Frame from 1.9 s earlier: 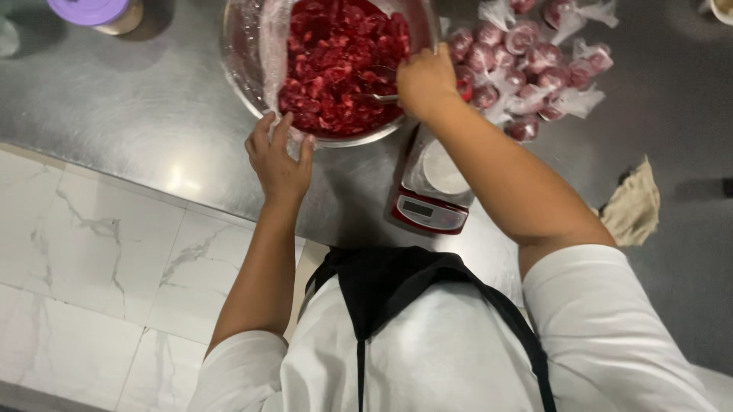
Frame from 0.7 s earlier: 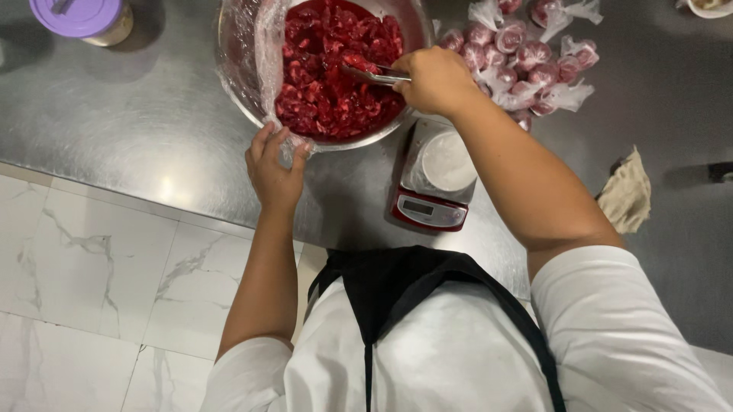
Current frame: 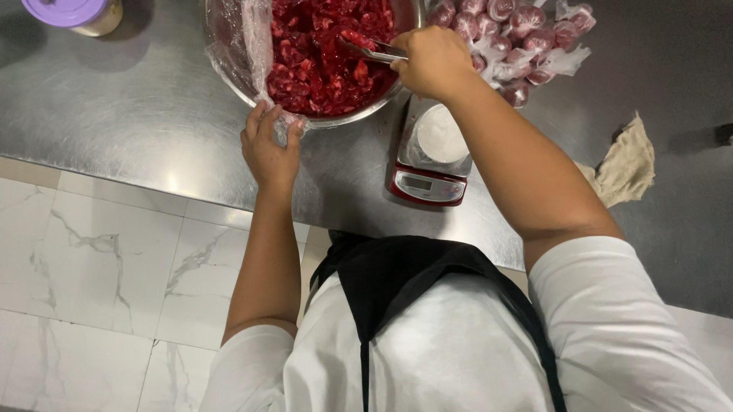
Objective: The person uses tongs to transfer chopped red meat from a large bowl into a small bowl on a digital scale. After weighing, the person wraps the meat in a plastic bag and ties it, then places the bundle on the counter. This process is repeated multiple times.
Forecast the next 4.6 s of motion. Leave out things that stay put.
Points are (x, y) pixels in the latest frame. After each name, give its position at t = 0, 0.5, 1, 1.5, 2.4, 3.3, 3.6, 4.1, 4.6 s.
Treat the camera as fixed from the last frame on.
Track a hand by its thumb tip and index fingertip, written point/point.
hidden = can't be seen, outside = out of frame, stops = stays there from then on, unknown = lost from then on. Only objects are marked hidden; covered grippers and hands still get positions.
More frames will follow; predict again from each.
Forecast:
metal tongs with red handles: (392, 54) (395, 58) (408, 66) (507, 114) (499, 130) (504, 139) (494, 136) (527, 126) (527, 133)
portion of chopped red meat: (357, 40) (361, 46) (371, 51) (450, 97) (456, 131) stops
left hand: (304, 123)/(281, 110) (306, 117)/(291, 105) (324, 121)/(282, 96) (332, 122)/(288, 98) stops
right hand: (394, 67)/(395, 46) (399, 72)/(397, 51) (410, 78)/(409, 57) (508, 128)/(511, 104) (507, 145)/(510, 129) (534, 152)/(525, 145) (524, 146)/(516, 144) (537, 140)/(536, 123) (541, 147)/(537, 129)

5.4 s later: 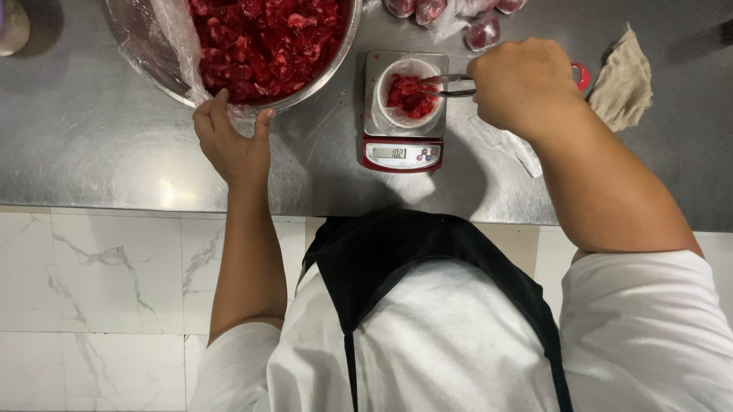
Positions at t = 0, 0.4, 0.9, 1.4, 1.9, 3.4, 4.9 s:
metal tongs with red handles: (470, 85) (464, 85) (465, 78) (458, 78) (457, 76) (336, 40) (359, 58)
left hand: (275, 109)/(224, 92) (276, 109)/(225, 92) (277, 109)/(225, 92) (275, 110)/(225, 92) (275, 110)/(224, 94) (275, 116)/(228, 99) (374, 103)/(371, 100)
right hand: (490, 97)/(481, 84) (497, 95)/(485, 89) (492, 89)/(482, 83) (490, 88)/(479, 84) (488, 80)/(478, 74) (359, 59)/(356, 4) (417, 136)/(449, 60)

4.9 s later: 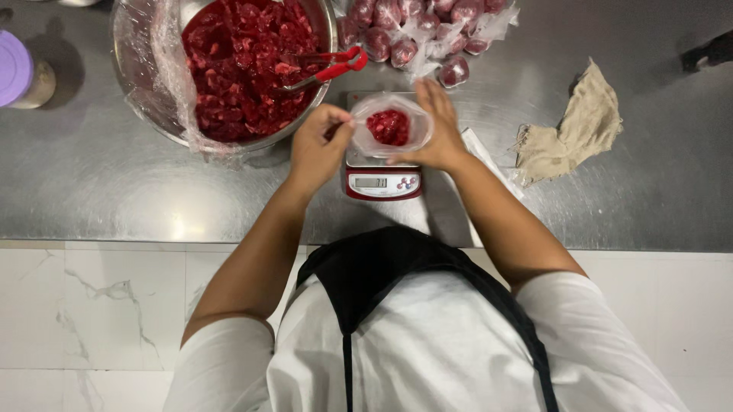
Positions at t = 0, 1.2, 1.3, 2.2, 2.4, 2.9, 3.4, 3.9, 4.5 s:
small clear plastic bag: (389, 126) (408, 94) (412, 92) (326, 103) (304, 123) (331, 121) (373, 150) (390, 153) (384, 121)
portion of chopped red meat: (388, 127) (386, 181) (388, 185) (347, 168) (345, 178) (389, 183) (372, 158) (401, 173) (376, 117)
left hand: (352, 124)/(349, 121) (409, 163)/(401, 139) (408, 173)/(399, 128) (318, 71)/(336, 111) (270, 44)/(290, 90) (240, 78)/(254, 32) (372, 144)/(367, 143) (351, 131)/(346, 136) (379, 121)/(380, 120)
right hand: (397, 155)/(418, 87) (387, 99)/(368, 121) (385, 92)/(372, 125) (351, 141)/(349, 166) (350, 159)/(348, 173) (395, 152)/(386, 171) (394, 146)/(395, 137) (419, 166)/(420, 157) (395, 132)/(394, 125)

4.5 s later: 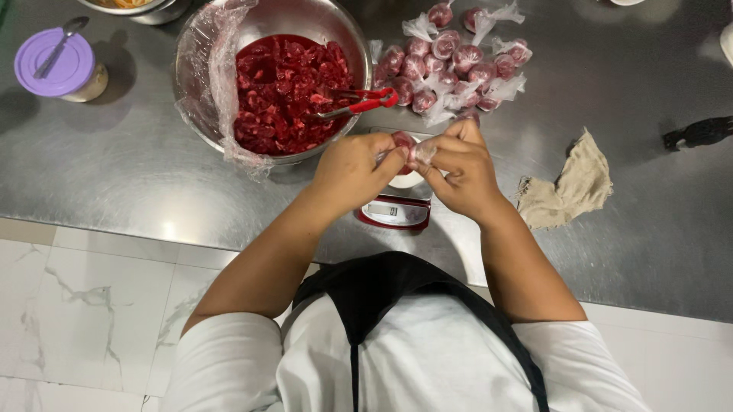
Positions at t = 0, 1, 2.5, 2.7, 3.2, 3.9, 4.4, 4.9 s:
small clear plastic bag: (410, 152) (410, 201) (414, 178) (408, 178) (403, 170) (404, 149) (404, 145) (411, 162)
portion of chopped red meat: (402, 149) hidden hidden (416, 182) (405, 186) (399, 175) (396, 178) (408, 181)
left hand: (403, 153)/(402, 153) (406, 184)/(404, 166) (406, 156)/(414, 146) (397, 164)/(403, 151) (390, 149)/(396, 139) (398, 141)/(391, 134) (398, 141)/(395, 135) (410, 158)/(400, 156)
right hand: (413, 165)/(413, 159) (419, 194)/(409, 182) (425, 176)/(427, 170) (415, 173)/(415, 168) (410, 178)/(413, 174) (388, 173)/(396, 166) (387, 176)/(404, 161) (430, 144)/(427, 144)

